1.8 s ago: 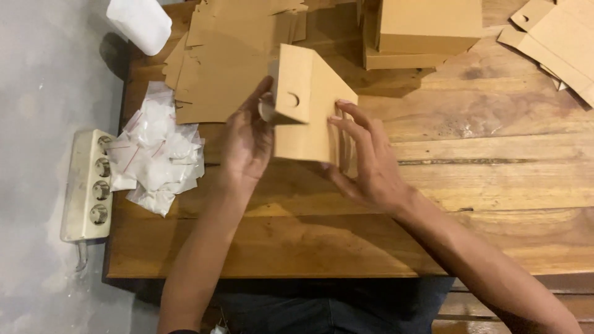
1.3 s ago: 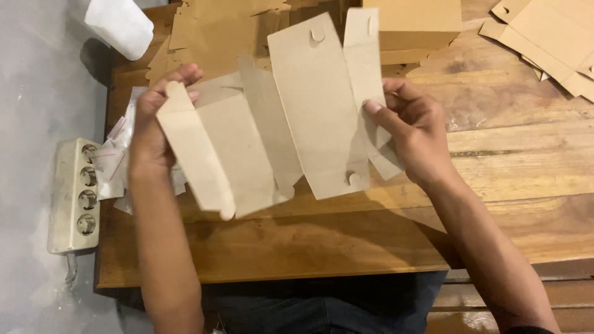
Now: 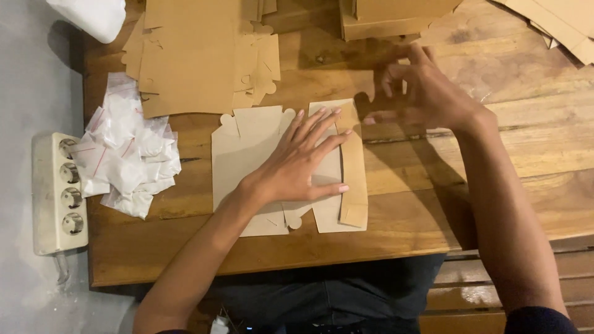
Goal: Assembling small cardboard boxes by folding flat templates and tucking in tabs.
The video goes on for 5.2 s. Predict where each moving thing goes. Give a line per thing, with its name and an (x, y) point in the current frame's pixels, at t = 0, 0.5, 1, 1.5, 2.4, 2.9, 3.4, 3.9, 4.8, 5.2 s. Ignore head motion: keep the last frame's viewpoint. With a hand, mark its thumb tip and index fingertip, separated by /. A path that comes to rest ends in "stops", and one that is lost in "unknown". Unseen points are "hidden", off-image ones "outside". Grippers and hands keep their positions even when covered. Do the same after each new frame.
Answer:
left hand: (346, 189)/(353, 134) (349, 193)/(341, 140) (348, 193)/(342, 133) (348, 192)/(346, 118) stops
right hand: (374, 125)/(392, 107) (356, 154)/(375, 104) (357, 199)/(364, 119) (359, 163)/(351, 68) (356, 181)/(352, 72) (351, 211)/(331, 95) (355, 140)/(349, 73) (356, 156)/(348, 72) (354, 195)/(334, 85) (355, 145)/(352, 65)

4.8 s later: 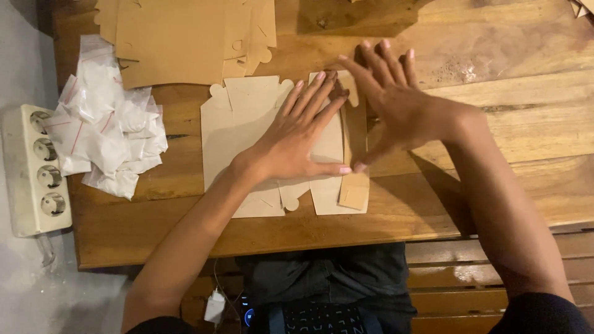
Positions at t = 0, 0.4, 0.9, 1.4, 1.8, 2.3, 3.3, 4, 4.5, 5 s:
flat brown cardboard box template: (286, 145) (285, 145) (285, 144) (285, 145) (286, 145) (286, 146) (287, 146) (287, 145) (291, 137) (266, 100)
left hand: (352, 174)/(348, 92) (351, 173)/(349, 90) (350, 173)/(346, 90) (351, 173)/(346, 94) (351, 173)/(347, 91) (349, 172)/(350, 90) (347, 171)/(337, 78) (324, 141)/(322, 60) (245, 91)/(305, 73) outside
right hand: (355, 176)/(337, 52) (359, 121)/(359, 28) (359, 141)/(344, 53) (356, 181)/(332, 62) (361, 163)/(329, 56) (360, 111)/(359, 39) (361, 151)/(336, 63) (365, 151)/(335, 138) (385, 109)/(386, 92) (375, 70)/(399, 80)

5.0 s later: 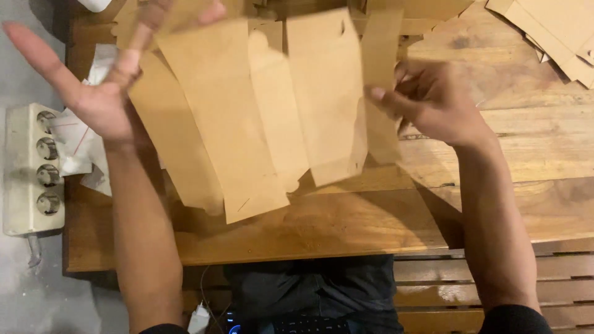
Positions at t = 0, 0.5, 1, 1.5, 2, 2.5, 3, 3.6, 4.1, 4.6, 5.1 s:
flat brown cardboard box template: (274, 116) (282, 179) (278, 174) (277, 173) (275, 174) (276, 174) (276, 172) (275, 175) stops
left hand: (18, 45)/outside (339, 179)/(321, 102) (342, 197)/(339, 105) (338, 199)/(345, 116) (338, 203)/(340, 113) (340, 205)/(341, 113) (339, 203)/(337, 109) (336, 179)/(336, 109) (338, 184)/(340, 112) stops
right hand: (373, 96)/(393, 107) (367, 133)/(371, 148) (351, 165)/(341, 161) (370, 138)/(370, 100) (344, 156)/(363, 99) (344, 202)/(337, 108) (344, 172)/(341, 75) (342, 163)/(340, 79) (336, 193)/(329, 84) (339, 203)/(322, 97) (348, 143)/(351, 69)

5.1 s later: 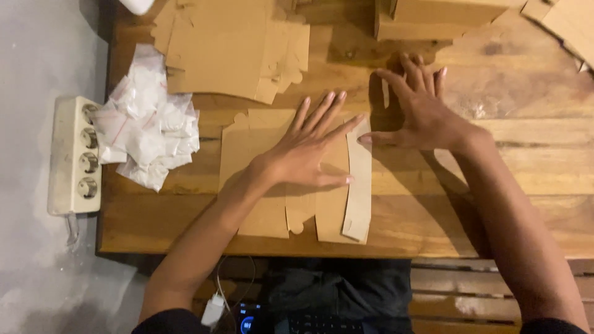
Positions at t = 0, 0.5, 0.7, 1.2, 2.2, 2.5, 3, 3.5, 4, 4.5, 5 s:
left hand: (353, 182)/(364, 113) (354, 183)/(361, 112) (354, 181)/(360, 115) (353, 182)/(363, 113) (354, 183)/(361, 114) (354, 183)/(357, 118) (353, 183)/(355, 105) (353, 182)/(354, 110) (352, 185)/(354, 108) (353, 185)/(349, 102) (316, 137)/(319, 67)
right hand: (369, 143)/(376, 70) (356, 203)/(355, 85) (353, 220)/(342, 101) (360, 170)/(374, 64) (358, 207)/(349, 93) (353, 220)/(338, 109) (365, 146)/(370, 69) (368, 149)/(373, 69) (360, 184)/(357, 86) (357, 217)/(345, 102) (360, 184)/(344, 101)

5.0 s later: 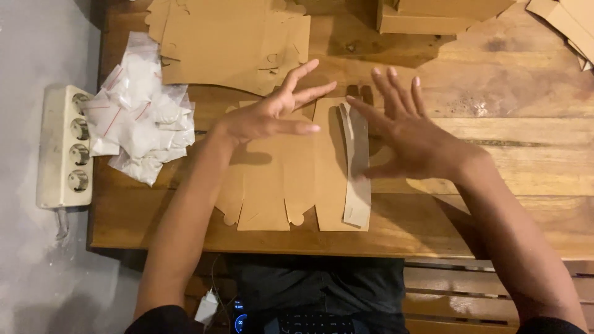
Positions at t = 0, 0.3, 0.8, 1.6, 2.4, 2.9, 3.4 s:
flat brown cardboard box template: (292, 165) (292, 165) (287, 166) (303, 83) (295, 86) (302, 107) (306, 119)
left hand: (315, 132)/(318, 60) (303, 115)/(317, 58) (300, 103)/(316, 59) (135, 15)/(245, 31) (228, 80)/(247, 46) (255, 61)/(251, 32) (372, 168)/(360, 100)
right hand: (358, 181)/(344, 96) (365, 135)/(360, 91) (366, 163)/(352, 161) (398, 88)/(416, 73) (381, 91)/(389, 78) (389, 150)/(380, 136) (400, 166)/(386, 158)

